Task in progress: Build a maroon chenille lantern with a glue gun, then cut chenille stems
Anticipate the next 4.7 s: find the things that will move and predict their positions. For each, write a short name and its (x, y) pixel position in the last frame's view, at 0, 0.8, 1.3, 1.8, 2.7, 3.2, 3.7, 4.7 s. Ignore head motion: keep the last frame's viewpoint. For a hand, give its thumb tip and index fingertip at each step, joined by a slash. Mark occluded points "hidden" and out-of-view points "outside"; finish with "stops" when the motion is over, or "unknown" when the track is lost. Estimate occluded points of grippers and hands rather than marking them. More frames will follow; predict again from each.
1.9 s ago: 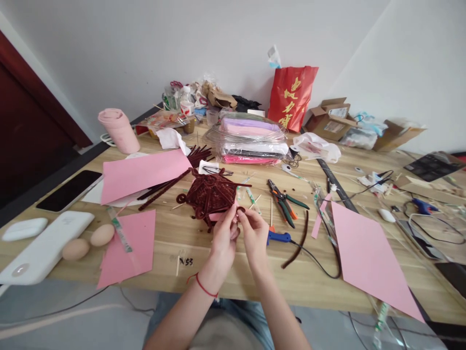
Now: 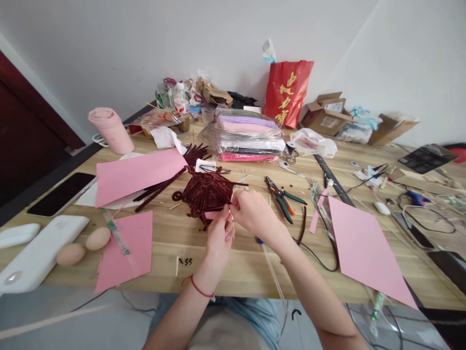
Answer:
maroon chenille lantern: (208, 195) (205, 197) (195, 194) (200, 191) (199, 195) (200, 198) (198, 193) (200, 197)
left hand: (230, 205)/(229, 216) (218, 211)/(209, 223) (194, 214)/(185, 216) (190, 210)/(184, 202) (228, 206)/(228, 212) (233, 209)/(229, 215) (228, 204)/(226, 209) (229, 203)/(229, 210)
right hand: (235, 206)/(234, 210) (244, 198)/(245, 196) (229, 210)/(225, 209) (224, 214)/(225, 212) (230, 206)/(229, 208) (239, 211)/(235, 217) (231, 205)/(231, 209) (232, 205)/(232, 209)

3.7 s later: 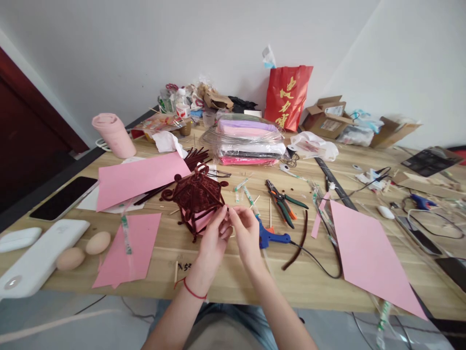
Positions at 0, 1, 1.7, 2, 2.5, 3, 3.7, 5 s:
maroon chenille lantern: (198, 197) (200, 201) (206, 202) (204, 202) (205, 203) (210, 202) (209, 200) (206, 200)
left hand: (228, 208)/(226, 214) (229, 207)/(229, 215) (237, 209)/(231, 217) (235, 206)/(231, 216) (233, 207)/(230, 220) (238, 212)/(232, 224) (231, 215)/(233, 214) (204, 224)/(203, 224)
right hand: (231, 210)/(231, 213) (232, 210)/(232, 213) (240, 211)/(238, 216) (237, 209)/(236, 211) (238, 206)/(234, 208) (244, 207)/(239, 212) (238, 204)/(236, 205) (232, 206)/(231, 210)

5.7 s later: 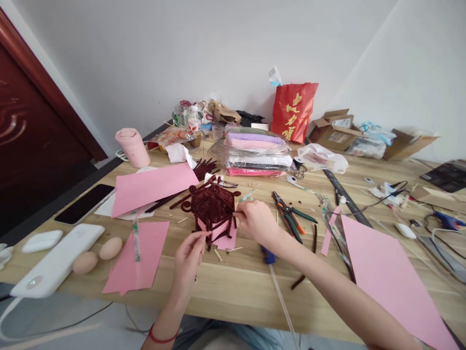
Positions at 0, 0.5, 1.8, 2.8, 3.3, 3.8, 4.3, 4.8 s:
maroon chenille lantern: (213, 208) (213, 208) (219, 204) (228, 205) (224, 198) (235, 213) (223, 194) (279, 183)
left hand: (208, 235)/(208, 235) (194, 232)/(196, 230) unknown
right hand: (240, 214)/(239, 221) (239, 221)/(237, 214) (235, 228)/(246, 191) (228, 267)/(218, 216) (223, 274)/(199, 245) (220, 243)/(209, 212) (270, 221)/(260, 216) (271, 213)/(286, 168)

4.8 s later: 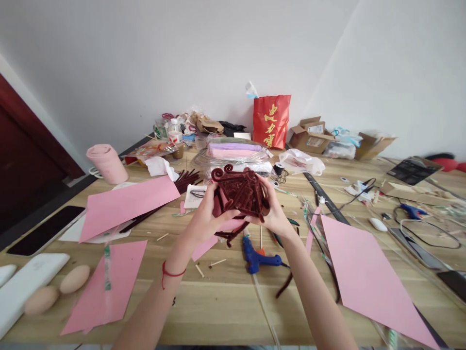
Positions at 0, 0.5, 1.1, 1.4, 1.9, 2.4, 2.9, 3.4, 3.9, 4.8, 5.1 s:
maroon chenille lantern: (241, 195) (255, 194) (293, 170) (322, 160) (283, 183) (278, 188) stops
large pink paper sheets: (127, 206) (127, 206) (127, 206) (127, 206) (127, 206) (127, 206) (127, 206) (136, 216) (223, 207) (333, 250) (353, 258)
left hand: (240, 211)/(227, 182) (195, 200)/(209, 187) (179, 204)/(190, 200) (176, 204)/(188, 201) (177, 204)/(188, 204) (183, 206)/(183, 205) (194, 225)/(192, 227) (177, 212)/(180, 203) (230, 247)/(239, 240) (195, 207)/(196, 209) (188, 206)/(191, 207)
right hand: (244, 223)/(257, 177) (268, 198)/(277, 173) (300, 175)/(320, 158) (338, 158)/(360, 151) (288, 184)/(306, 176) (281, 198)/(309, 186) (237, 229)/(237, 231) (245, 225)/(244, 227) (250, 224)/(252, 219) unknown

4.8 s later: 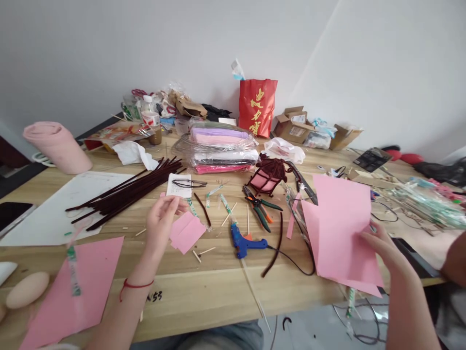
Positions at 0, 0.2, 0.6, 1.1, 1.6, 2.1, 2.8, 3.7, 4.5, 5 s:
large pink paper sheets: (312, 231) (326, 236) stops
blue glue gun: (242, 242) (242, 242) (242, 242) (245, 243) (253, 216) (253, 204) (244, 208) (240, 220) stops
small pink paper pieces: (187, 232) (187, 232) (187, 232) (187, 232) (182, 222) (179, 221) (180, 231) stops
clear green-printed wrapper: (192, 207) (192, 207) (192, 207) (192, 207) hidden hidden (189, 212) hidden (180, 209) (180, 209)
left hand: (179, 199)/(180, 200) (171, 197)/(174, 198) (162, 197)/(166, 206) (186, 227)/(177, 223) (179, 218)/(176, 212) (172, 212)/(172, 209) (175, 200)/(173, 202) (206, 212)/(209, 209) (208, 220)/(212, 217) (214, 225)/(218, 221)

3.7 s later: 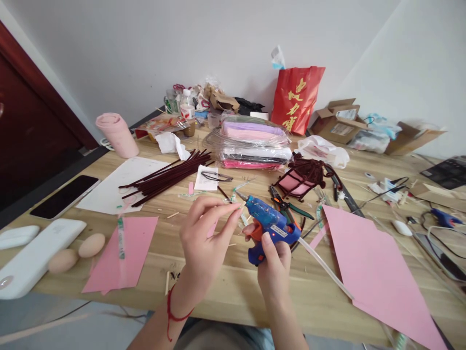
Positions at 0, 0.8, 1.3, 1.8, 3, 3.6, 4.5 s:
blue glue gun: (271, 223) (274, 223) (269, 222) (265, 224) (257, 221) (275, 227) (267, 233)
clear green-printed wrapper: hidden (210, 200) (210, 200) (210, 200) (210, 200) (214, 197) (208, 218)
left hand: (236, 209)/(241, 206) (238, 218)/(244, 216) (244, 223)/(249, 221) (241, 223)/(245, 227) (196, 219)/(198, 223) (207, 200)/(208, 198) (201, 191)/(205, 192)
right hand: (260, 233)/(252, 232) (260, 234)/(254, 237) (257, 237)/(255, 239) (252, 239)/(252, 234) (263, 228)/(257, 224) (264, 229)/(260, 228) (268, 239)/(262, 228)

